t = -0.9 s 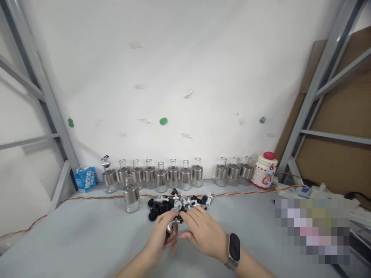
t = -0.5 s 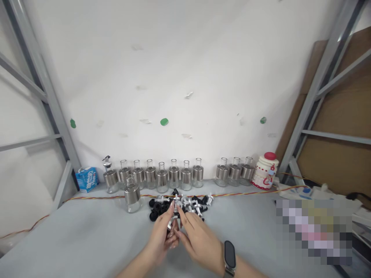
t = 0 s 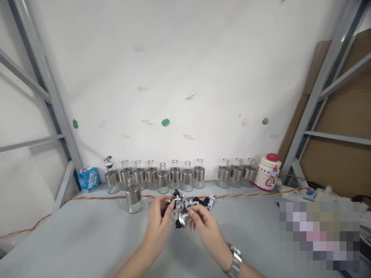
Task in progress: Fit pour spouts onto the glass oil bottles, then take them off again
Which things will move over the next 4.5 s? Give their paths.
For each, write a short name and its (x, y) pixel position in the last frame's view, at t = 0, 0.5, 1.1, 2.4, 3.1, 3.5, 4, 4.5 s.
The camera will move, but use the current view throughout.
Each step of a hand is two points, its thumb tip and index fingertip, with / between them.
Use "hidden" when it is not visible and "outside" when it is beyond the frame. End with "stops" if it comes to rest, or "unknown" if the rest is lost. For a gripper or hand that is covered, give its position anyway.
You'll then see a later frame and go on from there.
glass oil bottle with steel sleeve: (134, 196) (135, 189) (188, 234) (181, 234) (183, 240) (185, 240) (215, 176) (213, 177)
silver pour spout with black lever: (183, 218) (197, 205) (190, 197) (182, 205) (183, 211) (184, 214) (215, 164) (214, 160)
left hand: (168, 202)/(167, 200) (145, 188)/(133, 181) (197, 243)/(188, 214) (187, 220)/(186, 196) (186, 218)/(186, 208) (190, 227)/(187, 200) (182, 217)/(185, 206) (180, 217)/(184, 208)
right hand: (191, 210)/(187, 214) (204, 194)/(203, 202) (195, 182)/(196, 190) (210, 188)/(199, 185) (198, 214)/(184, 200) (182, 252)/(179, 212) (209, 175)/(216, 168) (211, 182)/(213, 180)

